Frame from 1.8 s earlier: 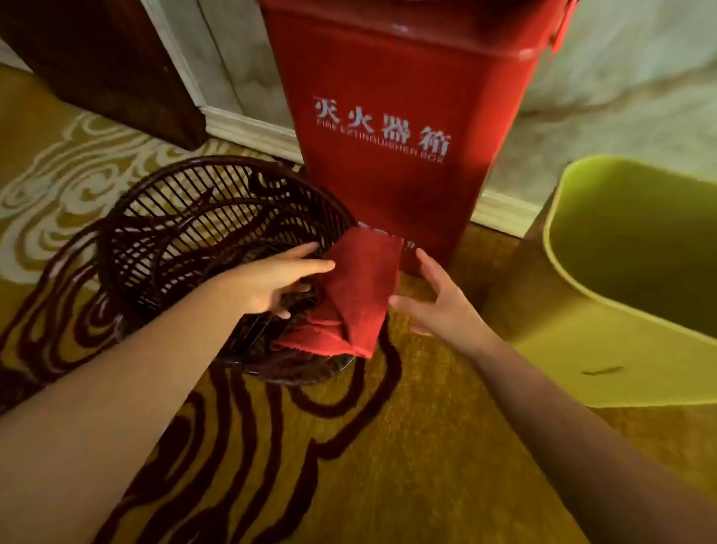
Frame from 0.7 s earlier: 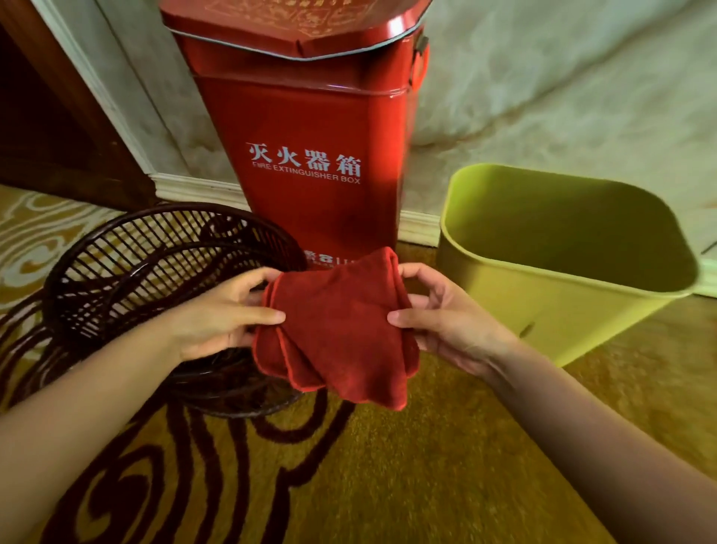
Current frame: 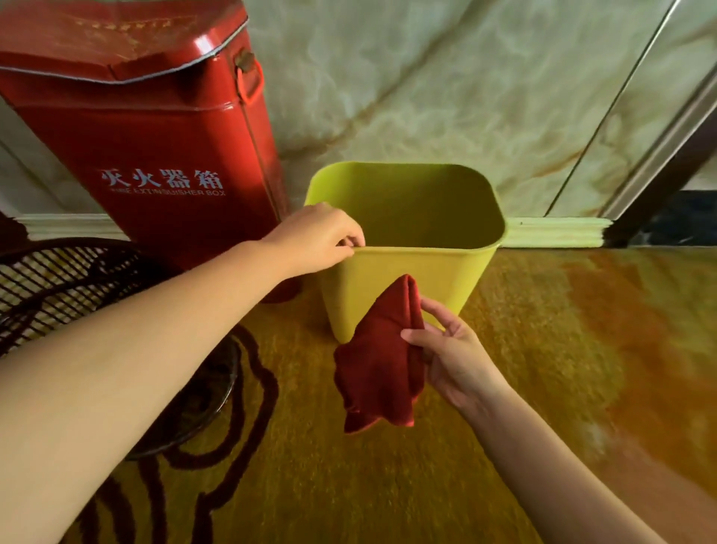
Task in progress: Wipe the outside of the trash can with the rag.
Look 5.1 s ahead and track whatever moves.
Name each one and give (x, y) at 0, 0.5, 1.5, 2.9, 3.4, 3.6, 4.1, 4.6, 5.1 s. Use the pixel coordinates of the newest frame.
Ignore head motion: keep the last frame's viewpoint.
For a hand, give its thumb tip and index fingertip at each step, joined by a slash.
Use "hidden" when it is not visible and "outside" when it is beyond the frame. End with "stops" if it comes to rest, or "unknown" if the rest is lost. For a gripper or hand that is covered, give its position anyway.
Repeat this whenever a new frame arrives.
red rag: (381, 357) (415, 224) (415, 198) (442, 277) (450, 245) (446, 281) (458, 240) (479, 239) (499, 231)
yellow-green plastic trash can: (406, 247) (390, 260) (386, 258) (363, 263) (376, 253) (371, 261) (374, 243) (395, 244) (413, 235)
left hand: (349, 247)/(364, 245) (364, 204)/(373, 201) (351, 208)/(377, 204) (410, 178)/(411, 180) (347, 188)/(361, 191) (340, 201)/(350, 200) (379, 184)/(396, 180) (455, 187)/(445, 185) (371, 222)/(373, 225)
right hand: (397, 339)/(399, 295) (412, 224)/(405, 188) (371, 205)/(397, 160) (444, 266)/(464, 240) (433, 239)/(460, 209) (433, 275)/(459, 250) (441, 227)/(466, 198) (438, 234)/(479, 200) (503, 217)/(526, 196)

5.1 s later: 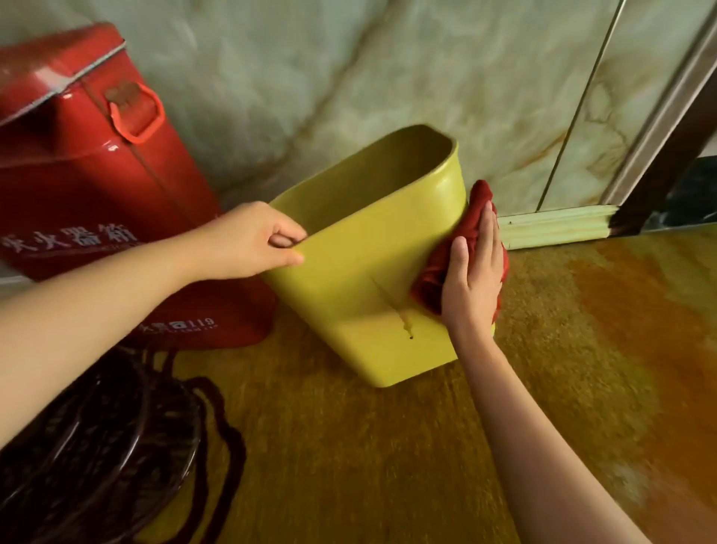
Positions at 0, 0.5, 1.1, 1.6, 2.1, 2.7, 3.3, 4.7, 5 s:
red rag: (459, 252) (380, 238) (360, 242) (382, 323) (413, 294) (384, 259) (420, 324) (386, 290) (416, 278)
yellow-green plastic trash can: (381, 256) (340, 286) (345, 276) (378, 269) (345, 293) (327, 304) (346, 274) (303, 319) (338, 285)
left hand: (302, 260)/(305, 263) (293, 244)/(305, 248) (297, 231)/(311, 233) (350, 259)/(379, 245) (366, 217)/(369, 204) (348, 205)/(331, 217) (293, 230)/(307, 229) (325, 253)/(309, 259) (358, 227)/(349, 226)
right hand: (462, 233)/(491, 202) (323, 246)/(358, 194) (313, 244)/(342, 198) (359, 312)/(403, 285) (426, 251)/(422, 235) (320, 270)/(368, 213) (383, 324)/(415, 282) (366, 296)/(403, 252) (394, 282)/(445, 238)

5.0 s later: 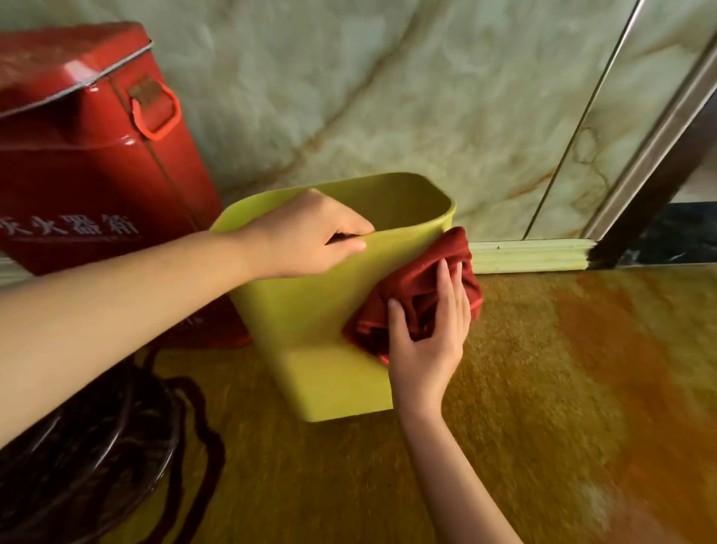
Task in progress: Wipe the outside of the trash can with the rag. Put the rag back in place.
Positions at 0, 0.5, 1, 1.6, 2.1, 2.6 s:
red rag: (414, 294) (417, 325) (420, 383) (310, 458) outside (56, 403)
yellow-green plastic trash can: (336, 294) (358, 293) (362, 305) stops
left hand: (366, 241)/(355, 239) (337, 279)/(358, 263) (407, 423)/(395, 344) (280, 453)/(288, 440) outside (8, 423)/(16, 401)
right hand: (393, 296)/(444, 258) (401, 326)/(448, 294) (408, 382)/(451, 346) (357, 454)/(383, 397) (86, 385)/(105, 308) (98, 378)/(97, 340)

